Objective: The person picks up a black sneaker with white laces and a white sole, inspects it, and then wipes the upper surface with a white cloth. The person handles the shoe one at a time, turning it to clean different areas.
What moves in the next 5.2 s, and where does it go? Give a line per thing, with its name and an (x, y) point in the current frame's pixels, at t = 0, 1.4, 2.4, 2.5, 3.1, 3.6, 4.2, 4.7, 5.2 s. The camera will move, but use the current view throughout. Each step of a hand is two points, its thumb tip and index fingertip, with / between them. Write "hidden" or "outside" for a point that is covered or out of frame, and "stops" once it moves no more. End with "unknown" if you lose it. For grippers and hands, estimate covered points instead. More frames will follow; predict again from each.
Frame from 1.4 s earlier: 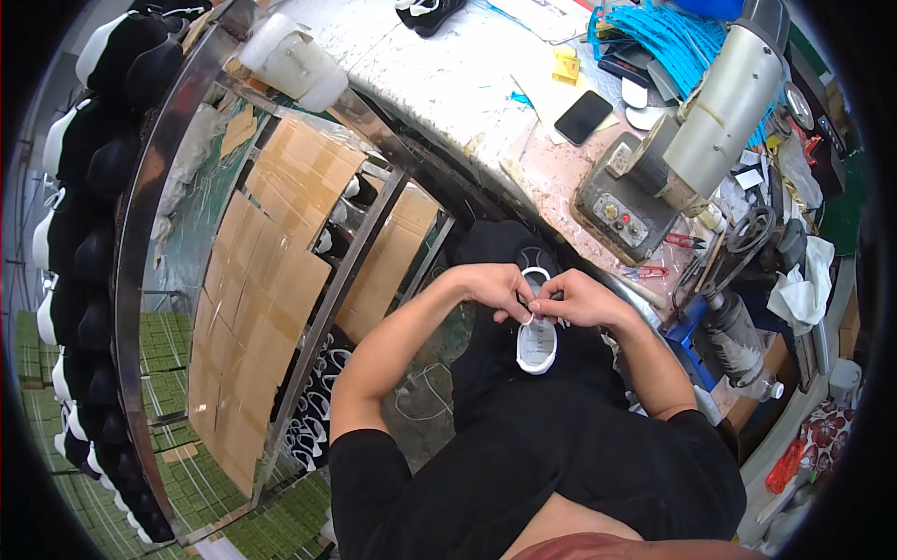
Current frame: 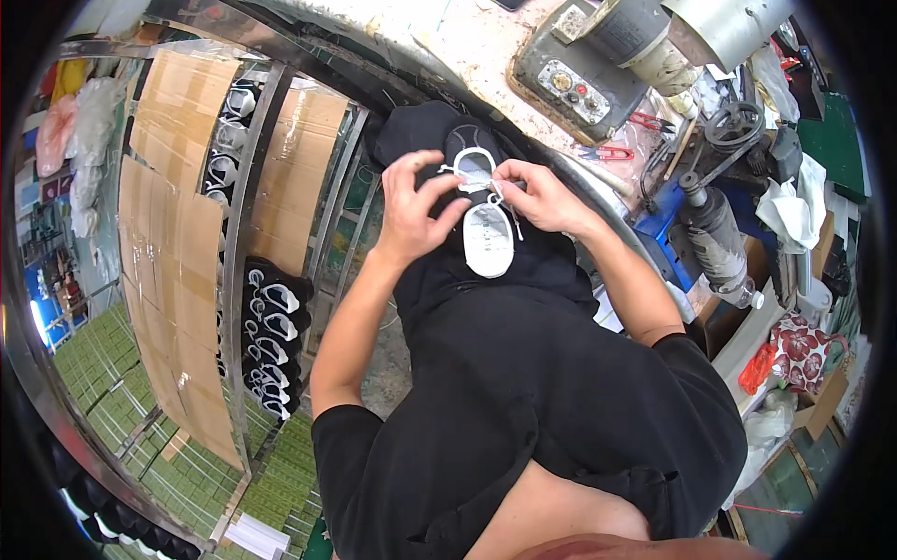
black sneaker with white laces: (481, 203) (567, 160) (560, 126) (560, 125) (599, 125) (600, 109) (649, 127) (629, 118) (658, 148)
small dark gray block: hidden hidden hidden hidden hidden (695, 179) (707, 225) (693, 224) (714, 254)
left hand: (461, 201)/(460, 184) (498, 244)/(479, 123) (346, 158)/(435, 125) (346, 162)/(436, 127) (462, 101)/(501, 117) (431, 79)/(482, 74) (540, 36)/(560, 96) (523, 21)/(556, 68) (564, 42)/(591, 92)
right hand: (495, 184)/(494, 189) (677, 132)/(637, 120) (690, 92)/(646, 72) (690, 87)/(646, 73) (725, 153)/(690, 134) (738, 145)/(690, 123) (749, 203)/(711, 183) (727, 193)/(692, 175) (749, 232)/(723, 203)

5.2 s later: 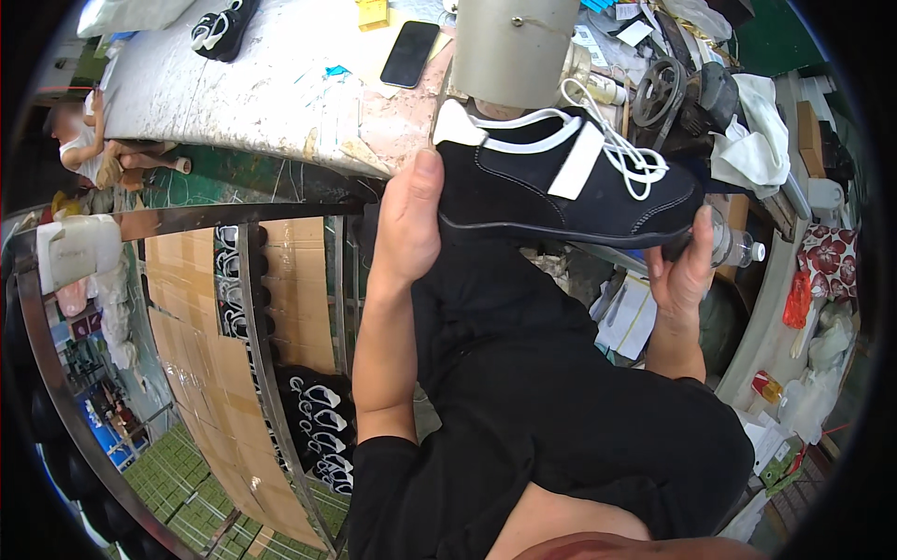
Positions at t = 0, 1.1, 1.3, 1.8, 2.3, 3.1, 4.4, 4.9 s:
black sneaker with white laces: (563, 182) (589, 181) (563, 203) (496, 233) (457, 293) (482, 342) (449, 306) (466, 328)
white cloth: (753, 140) (753, 140) (753, 140) (753, 140) (753, 140) (753, 140) (753, 140) (778, 195)
small dark gray block: (674, 248) hidden hidden hidden hidden (493, 309) (574, 172) (574, 172)
left hand: (421, 143)/(476, 164) (475, 216)/(453, 98) (477, 290)/(401, 130) (435, 331)/(362, 230) (454, 290)/(410, 237) (485, 319)/(481, 276) (456, 273)/(449, 232) (409, 270)/(398, 244)
right hand: (706, 207)/(668, 190) (685, 238)/(708, 163) (661, 223)/(684, 158) (597, 205)/(586, 143) (453, 231)/(448, 207) (511, 310)/(500, 298) (707, 195)/(714, 196) (831, 235)/(818, 212)

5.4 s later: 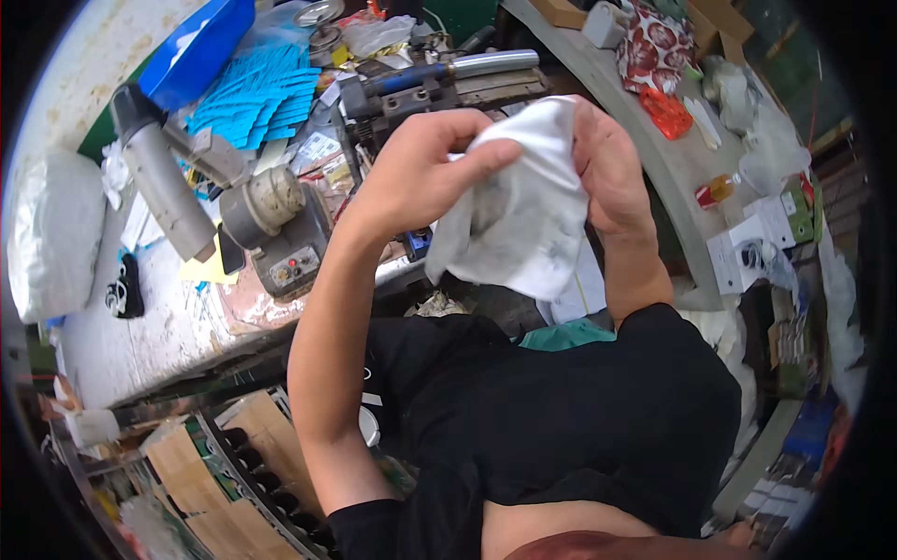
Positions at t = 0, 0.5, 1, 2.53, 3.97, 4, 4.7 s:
black sneaker with white laces: (370, 399) (370, 399) (354, 402) (342, 407) (373, 381) (373, 380) (373, 367)
white cloth: (516, 207) (555, 222) (548, 167) (558, 224) (562, 207) (560, 206) (552, 181)
clear plastic bottle: (517, 152) (517, 152) (519, 159) (610, 161) (557, 164) (549, 162) hidden
left hand: (515, 162)/(499, 153) (554, 231)/(553, 232) (311, 397)/(318, 387) (293, 414)/(318, 373) (308, 391)/(295, 360) (307, 388)/(295, 356) (304, 373)/(310, 345)
right hand: (555, 129)/(524, 124) (631, 185)/(600, 175) (525, 139)/(536, 122) (576, 171)/(578, 159) (588, 121)/(585, 122) (578, 118)/(578, 118) (527, 126)/(536, 116)

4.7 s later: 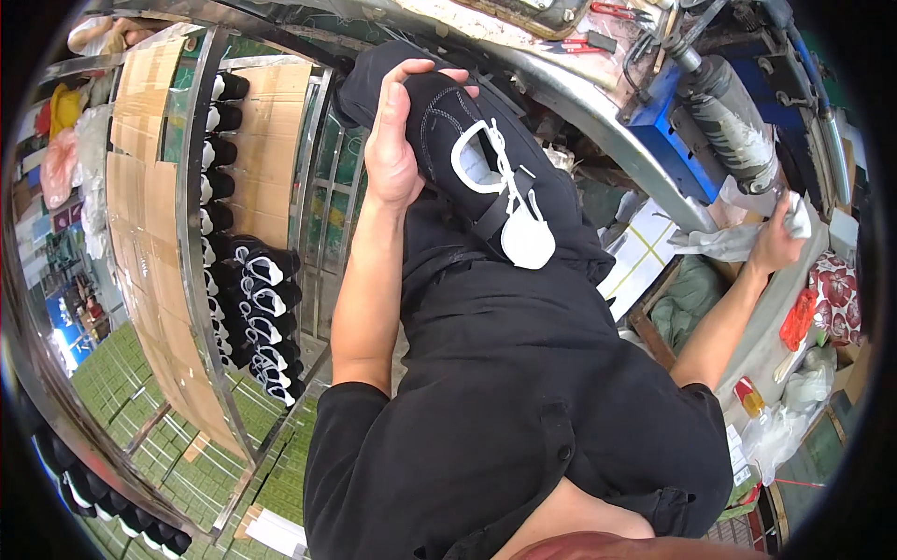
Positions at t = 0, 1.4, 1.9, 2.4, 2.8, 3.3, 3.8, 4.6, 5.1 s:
black sneaker with white laces: (479, 165) (455, 146) (451, 141) (449, 144) (447, 144) (445, 141) (441, 139) (439, 138) (449, 156)
white cloth: (743, 238) (460, 181) (457, 173) (449, 181) (447, 180) (450, 173) (447, 169) (445, 164) (446, 176)
left hand: (388, 86)/(430, 63) (380, 114)/(418, 83) (372, 117)/(413, 86) (367, 119)/(408, 86) stops
right hand: (786, 197)/(795, 203) (477, 205)/(474, 191) (467, 216)/(460, 191) (457, 213)/(450, 186) (455, 210)/(450, 186) (471, 202)/(459, 182) (470, 203)/(459, 182) (460, 197)/(453, 180) (462, 207)/(448, 182)

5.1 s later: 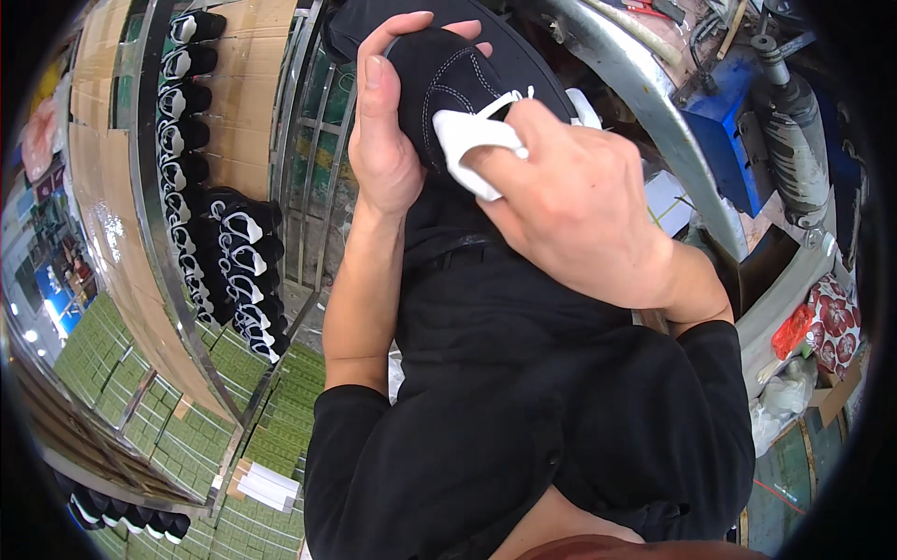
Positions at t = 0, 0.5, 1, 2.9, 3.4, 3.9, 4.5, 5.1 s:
black sneaker with white laces: (476, 115) (483, 136) (486, 124) (451, 112) (453, 121) stops
white cloth: (471, 143) (569, 50) (550, 36) (498, 122) (510, 147) (509, 121) (514, 159) (510, 146)
right hand: (489, 186)/(475, 154) (546, 86)/(540, 74) (504, 5)/outside (520, 149)/(515, 129) (531, 182)/(527, 163) (535, 153)/(535, 143) (547, 162)/(537, 154) (541, 167)/(529, 157)

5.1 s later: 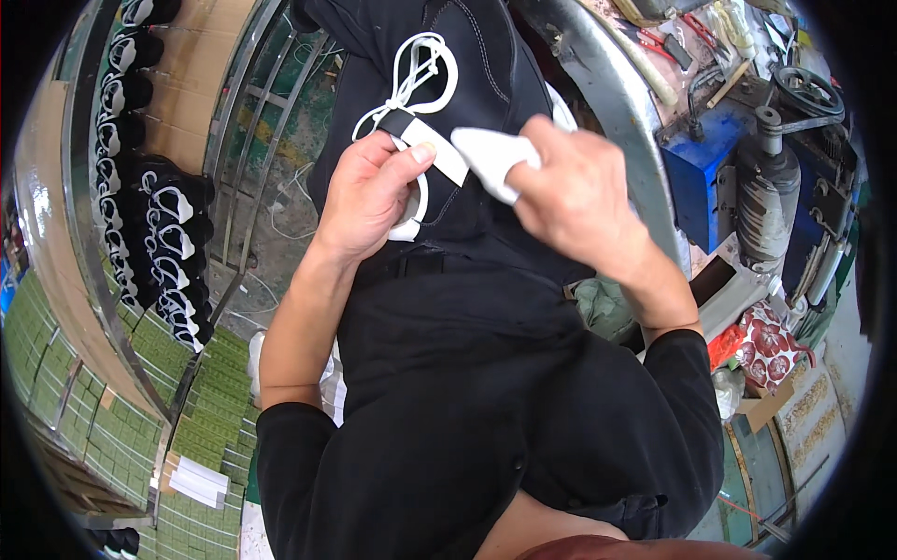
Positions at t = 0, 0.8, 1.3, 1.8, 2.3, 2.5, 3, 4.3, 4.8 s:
black sneaker with white laces: (443, 119) (429, 117) (412, 114) (447, 113) (452, 112) (450, 112) (458, 114) (456, 105) (457, 115)
white cloth: (493, 157) (690, 247) (715, 272) (646, 272) (638, 266) (661, 268) (733, 295) (493, 140) (566, 138)
clear plastic bottle: hidden hidden (732, 240) (694, 320) (699, 337) (716, 295) (756, 276) hidden hidden
left hand: (422, 143)/(429, 156) (378, 157)/(398, 139) (381, 132)/(396, 124) (422, 151)/(429, 156) (409, 140)/(405, 164) (410, 138)/(410, 159) (446, 167)/(456, 146) (452, 167)/(466, 134) (420, 146)/(433, 170)
right hand: (520, 184)/(513, 173) (754, 304)/(769, 292) (751, 258)/(761, 257) (701, 285)/(701, 281) (698, 288)/(695, 279) (742, 328)/(739, 317) (773, 283)/(772, 291) (486, 185)/(498, 161) (533, 172)/(543, 150)

